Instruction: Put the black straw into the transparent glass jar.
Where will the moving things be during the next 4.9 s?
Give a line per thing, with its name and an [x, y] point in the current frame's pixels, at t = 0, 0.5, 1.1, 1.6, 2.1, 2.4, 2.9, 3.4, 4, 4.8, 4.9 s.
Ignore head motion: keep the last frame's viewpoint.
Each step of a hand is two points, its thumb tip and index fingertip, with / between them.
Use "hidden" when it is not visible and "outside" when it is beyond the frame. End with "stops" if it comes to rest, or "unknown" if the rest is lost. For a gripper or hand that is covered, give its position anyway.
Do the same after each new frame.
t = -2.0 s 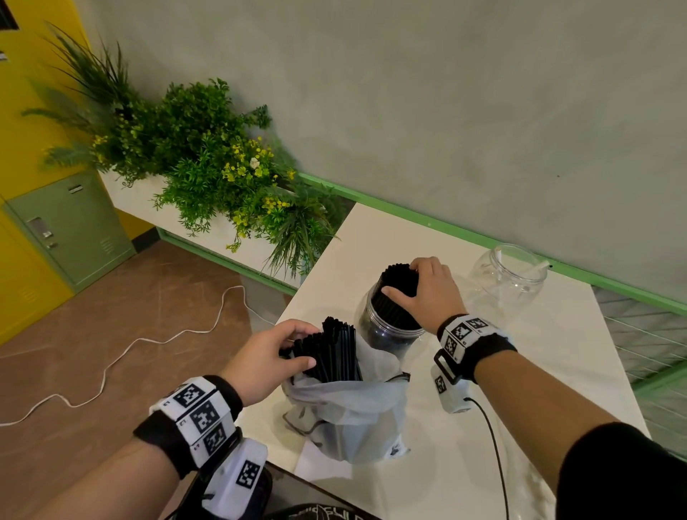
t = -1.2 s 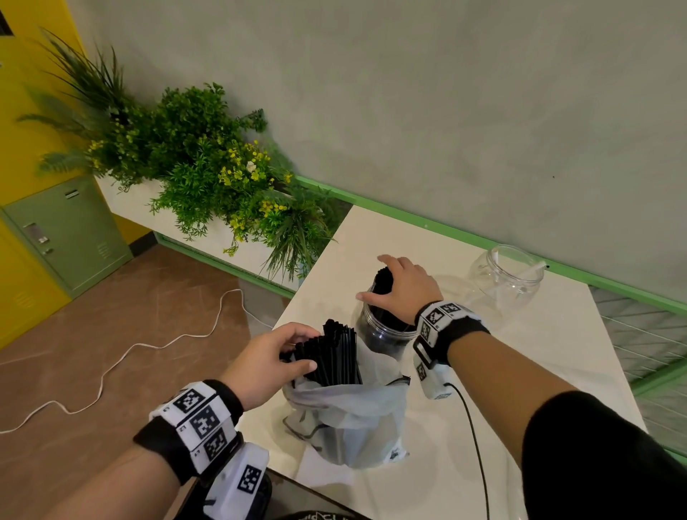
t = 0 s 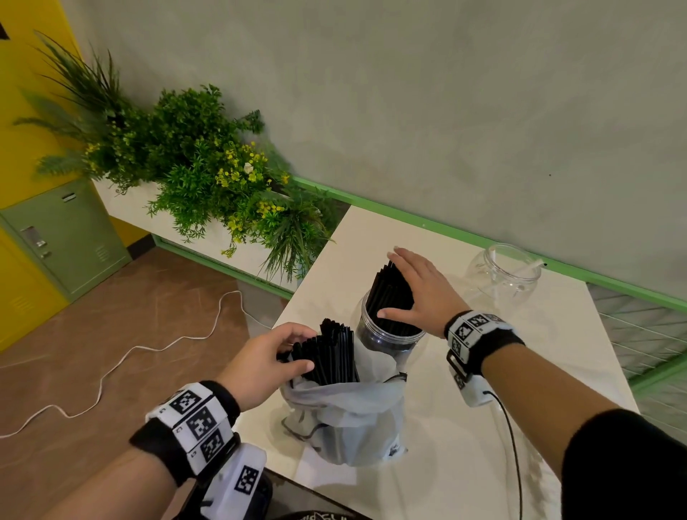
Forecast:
small bundle of black straws: hidden hidden hidden hidden hidden hidden hidden hidden [361, 357] [417, 310] [421, 308]
translucent plastic bag: [347, 416] [344, 413] [344, 413] [343, 414] [345, 415] [345, 416] [346, 418] [340, 418] [333, 430] [350, 432] [350, 432]
right hand: [380, 311]/[391, 254] [373, 278]/[390, 264] [373, 271]/[381, 268] [376, 273]/[376, 271] [380, 278]/[374, 270] [390, 303]/[387, 269] [372, 278]/[374, 270] [338, 348]/[352, 311] [338, 366]/[348, 362] [432, 251]/[445, 232] [439, 249]/[455, 231]

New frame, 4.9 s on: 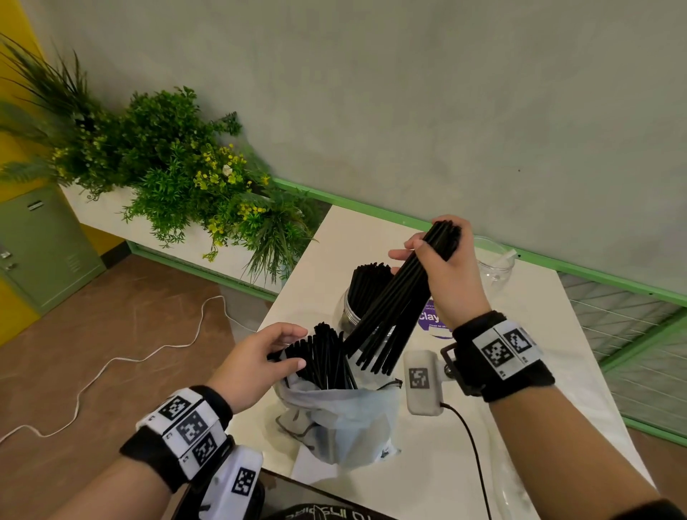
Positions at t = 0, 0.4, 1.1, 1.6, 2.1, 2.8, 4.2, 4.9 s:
small bundle of black straws: [404, 297] [433, 264] [425, 281] [393, 288] hidden hidden hidden hidden
right hand: [418, 240]/[432, 223] [481, 220]/[508, 214] [463, 247]/[487, 236] [381, 278]/[399, 255] [386, 289]/[374, 259] [370, 281]/[366, 252] [354, 268]/[361, 260] [364, 297]/[376, 250]

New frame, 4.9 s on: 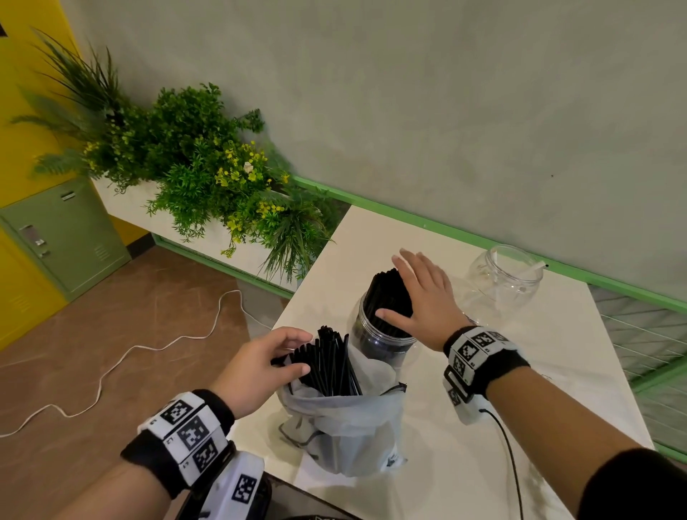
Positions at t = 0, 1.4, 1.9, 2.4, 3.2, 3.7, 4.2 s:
small bundle of black straws: hidden [344, 384] [352, 387] [362, 379] [401, 376] [412, 390] [397, 387]
translucent plastic bag: [345, 427] [337, 450] [342, 450] [342, 429] [351, 403] [379, 414] [350, 430]
left hand: [306, 367]/[312, 340] [304, 384]/[318, 333] [313, 386]/[329, 336] [313, 367]/[328, 330] [304, 355]/[333, 345] [358, 410]/[382, 407] [331, 465]/[332, 445]
right hand: [380, 307]/[395, 257] [317, 385]/[338, 362] [328, 399]/[353, 342] [346, 371]/[352, 355] [386, 369]/[401, 350] [391, 385]/[403, 374] [372, 401]/[376, 397]

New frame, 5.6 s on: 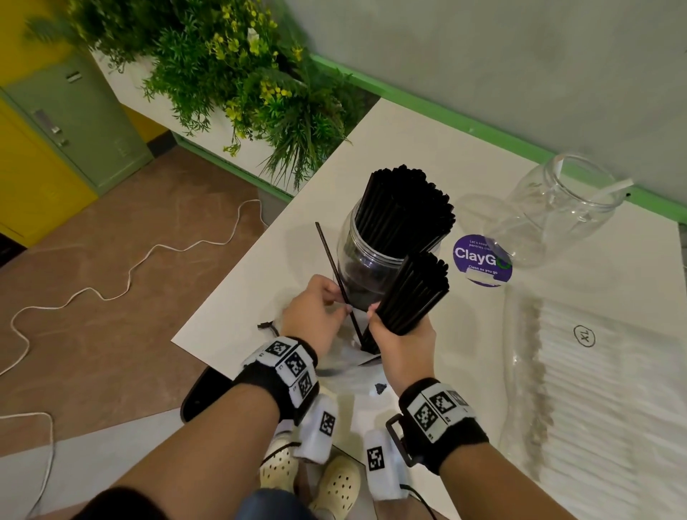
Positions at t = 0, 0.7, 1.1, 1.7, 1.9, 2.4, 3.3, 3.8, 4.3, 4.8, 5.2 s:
small bundle of black straws: [408, 300] [400, 304] [412, 315] [429, 298] [481, 271] [516, 176] [428, 197] hidden hidden hidden hidden
left hand: [347, 305]/[338, 294] [351, 329]/[371, 307] [390, 352]/[399, 307] [406, 351]/[392, 308] [384, 322]/[374, 291] [350, 258]/[364, 226] [362, 214]/[365, 181] [396, 175]/[430, 134] [392, 178]/[415, 143] [372, 199]/[394, 180] [357, 234]/[363, 197]
right hand: [373, 311]/[381, 306] [367, 323]/[396, 294] [395, 295]/[422, 277] [423, 272]/[457, 254] [485, 226]/[543, 205] [578, 95]/[651, 78] [410, 185]/[437, 151] [421, 209]/[430, 183] [411, 193]/[443, 172] [423, 197]/[465, 130] [442, 189]/[432, 146]

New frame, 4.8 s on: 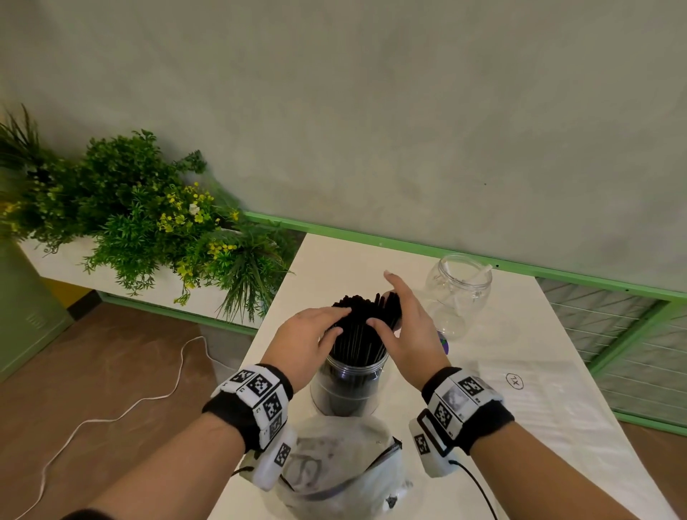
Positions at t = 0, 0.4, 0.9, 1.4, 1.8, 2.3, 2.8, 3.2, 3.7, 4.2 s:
large bunch of black straws: [360, 330] [355, 331] [345, 332] [348, 332] [341, 335] [346, 331] [359, 329] [359, 318] [356, 327] hidden
left hand: [338, 327]/[349, 310] [331, 354]/[326, 323] [331, 353]/[333, 335] [329, 359]/[334, 337] [324, 362]/[331, 336] [336, 348]/[321, 320] [370, 355]/[362, 311] [368, 334]/[353, 292] [322, 340]/[299, 307] unknown
right hand: [373, 318]/[385, 274] [383, 310]/[368, 285] [358, 324]/[350, 305] [365, 340]/[347, 318] [340, 331]/[334, 307] [333, 343]/[336, 294] [366, 367]/[366, 314] [356, 354]/[364, 289] [362, 347]/[383, 286] unknown

